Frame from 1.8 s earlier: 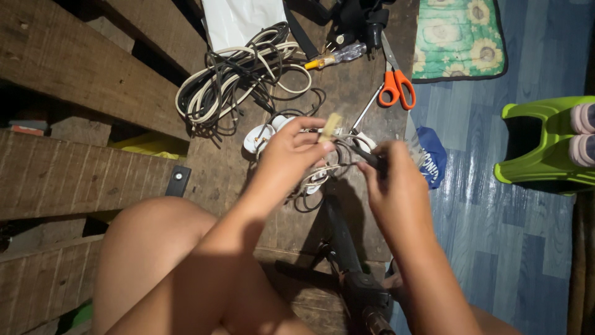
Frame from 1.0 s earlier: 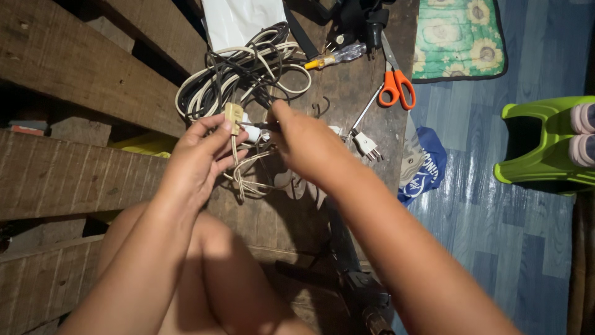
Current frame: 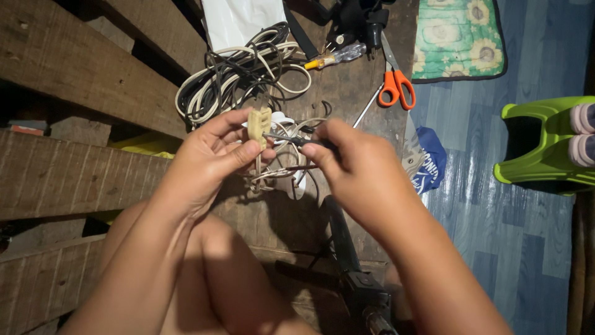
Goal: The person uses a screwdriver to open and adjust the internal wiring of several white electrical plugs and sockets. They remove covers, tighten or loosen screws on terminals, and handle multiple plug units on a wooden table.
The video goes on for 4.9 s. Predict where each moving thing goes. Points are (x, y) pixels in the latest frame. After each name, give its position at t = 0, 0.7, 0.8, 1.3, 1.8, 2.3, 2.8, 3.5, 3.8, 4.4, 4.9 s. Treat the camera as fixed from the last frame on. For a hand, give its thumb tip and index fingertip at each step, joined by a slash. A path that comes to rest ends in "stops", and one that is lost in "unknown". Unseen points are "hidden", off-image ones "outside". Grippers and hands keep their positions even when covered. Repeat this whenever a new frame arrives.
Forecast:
cream plug with beige cord: (258, 126) (274, 133) (272, 132) (279, 129) (282, 122) (296, 127) (290, 123) (292, 126) (293, 117) (282, 120) (288, 116)
black-handled screwdriver: (302, 141) (316, 152) (317, 158) (323, 143) (329, 149) (332, 138) (332, 140) (323, 148) (330, 147) (314, 136) (329, 141)
left hand: (256, 145)/(259, 114) (272, 158)/(271, 119) (268, 156)/(269, 116) (273, 151)/(276, 114) (280, 149)/(284, 110) (293, 149)/(296, 110) (288, 145)/(291, 109) (289, 148)/(291, 111) (290, 138)/(291, 101) (282, 141)/(283, 110) (287, 137)/(290, 108)
right hand: (311, 153)/(325, 147) (328, 161)/(346, 157) (324, 166)/(336, 171) (325, 150)/(344, 146) (327, 161)/(345, 163) (334, 138)/(350, 132) (341, 148)/(351, 146) (320, 152)/(343, 155) (322, 153)/(345, 141) (319, 144)/(336, 145) (324, 145)/(336, 131)

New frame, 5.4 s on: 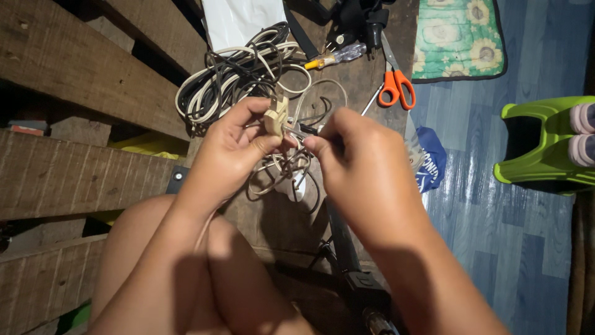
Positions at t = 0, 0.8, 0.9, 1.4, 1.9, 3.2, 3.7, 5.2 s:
cream plug with beige cord: (276, 118) (286, 123) (283, 124) (290, 120) (283, 116) (287, 120) (284, 126) (303, 7)
black-handled screwdriver: (307, 138) (307, 136) (305, 137) (309, 135) (300, 129) hidden (298, 141) (420, 225)
left hand: (276, 139)/(276, 107) (284, 146)/(287, 115) (284, 146)/(286, 113) (288, 140)/(289, 108) (283, 139)/(285, 112) (286, 144)/(287, 113) (286, 148)/(284, 114) outside
right hand: (308, 143)/(332, 144) (319, 142)/(324, 139) (310, 139)/(327, 140) (323, 137)/(327, 137) (330, 153)/(321, 137) (321, 154)/(316, 145) (308, 146)/(310, 162) (422, 224)/(407, 233)

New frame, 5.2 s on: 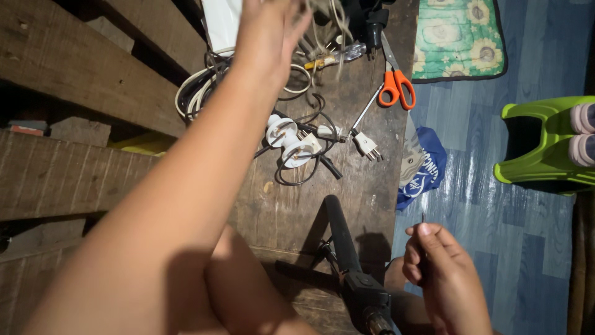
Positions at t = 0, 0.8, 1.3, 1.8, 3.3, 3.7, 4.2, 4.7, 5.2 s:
cream plug with beige cord: (307, 9) (309, 28) stops
black-handled screwdriver: (424, 228) (401, 212) (415, 209) (402, 194) hidden hidden (374, 161) (363, 162) (351, 160)
white plug with black cable stub: (311, 142) (311, 142) (317, 146) (324, 151) (327, 162) (328, 171) (326, 150) stops
white lamp socket with black wire: (297, 154) (278, 167) (259, 157) stops
left hand: outside (274, 155)/(277, 149) (313, 149)/(321, 142) (317, 147)/(335, 135) (329, 158)/(338, 149) (325, 162)/(340, 167) (319, 148)/(336, 131) (315, 141)/(333, 126) (322, 150)/(333, 129)
right hand: (426, 226)/(411, 235) (395, 220)/(387, 219) (408, 217)/(400, 218) (386, 199)/(379, 176) (362, 186)/(356, 178) (361, 194)/(356, 185) (365, 169)/(370, 159) (360, 173)/(359, 156) (361, 175)/(371, 175)

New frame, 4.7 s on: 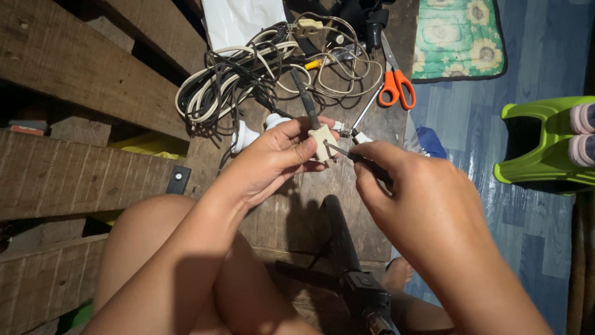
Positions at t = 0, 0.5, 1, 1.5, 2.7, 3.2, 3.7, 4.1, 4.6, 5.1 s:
black-handled screwdriver: (363, 161) (351, 158) (343, 173) (359, 166) (372, 146) (355, 145) (351, 152) (348, 149) (354, 151) (352, 155)
white plug with black cable stub: (323, 143) (323, 147) (330, 174) (324, 149) (329, 149) (324, 142) (326, 146) (328, 148) (328, 147) (332, 153)
left hand: (315, 140)/(333, 124) (321, 149)/(333, 128) (328, 170)/(345, 161) (323, 153)/(333, 132) (322, 146)/(339, 130) (318, 140)/(334, 124) (320, 144)/(336, 128) (320, 145)/(337, 130) (322, 144)/(339, 129) (324, 148)/(342, 133)
right hand: (360, 172)/(359, 155) (361, 173)/(371, 174) (369, 192)/(365, 181) (360, 170)/(367, 169) (379, 164)/(361, 146) (378, 159)/(381, 155) (376, 166)/(372, 159) (381, 162)/(364, 147) (372, 163)/(378, 163) (383, 164)/(367, 152)

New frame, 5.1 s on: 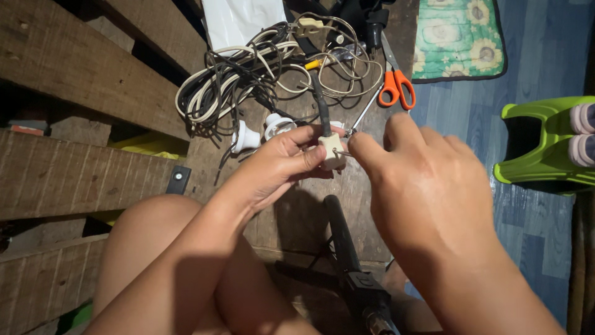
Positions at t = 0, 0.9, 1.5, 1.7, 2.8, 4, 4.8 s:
black-handled screwdriver: (351, 155) (353, 158) (371, 148) (366, 157) (362, 177) (357, 190) (362, 161)
white plug with black cable stub: (332, 153) (335, 151) (333, 147) (330, 144) (328, 155) (308, 148) (338, 154)
left hand: (324, 148)/(341, 133) (329, 156)/(341, 143) (325, 147)/(340, 132) (327, 145)/(336, 128) (329, 162)/(327, 144) (313, 148)/(312, 141) (335, 150)/(343, 143)
right hand: (383, 165)/(367, 152) (335, 170)/(360, 150) (353, 150)/(370, 145) (364, 160)/(367, 153) (352, 184)/(361, 177) (352, 195)/(356, 193) (337, 166)/(344, 161)

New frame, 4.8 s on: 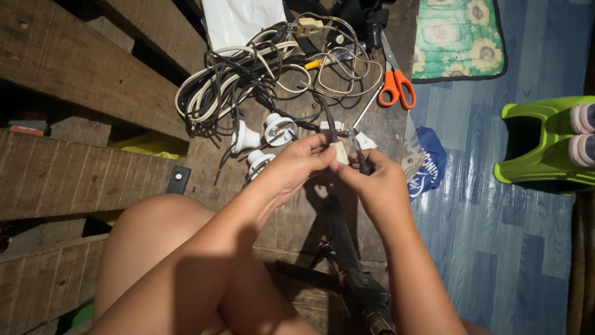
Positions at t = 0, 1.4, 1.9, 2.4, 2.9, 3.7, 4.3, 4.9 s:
black-handled screwdriver: (363, 161) (403, 181) (376, 175) (405, 183) (387, 175) (399, 193) (407, 201) (407, 228)
white plug with black cable stub: (338, 154) (321, 157) (351, 148) (335, 139) (341, 146) (383, 165) (413, 182) (397, 205)
left hand: (335, 150)/(343, 143) (329, 169)/(330, 148) (341, 152)/(362, 128) (323, 144)/(352, 115) (333, 158)/(352, 123) (366, 172)/(366, 159) (347, 164)/(353, 160) (346, 161)/(353, 158)
right hand: (337, 166)/(344, 161) (382, 174)/(389, 173) (354, 174)/(350, 177) (374, 177)/(375, 186) (380, 176)/(384, 168) (395, 197)/(396, 192) (406, 210)/(406, 215) (392, 231)/(395, 234)

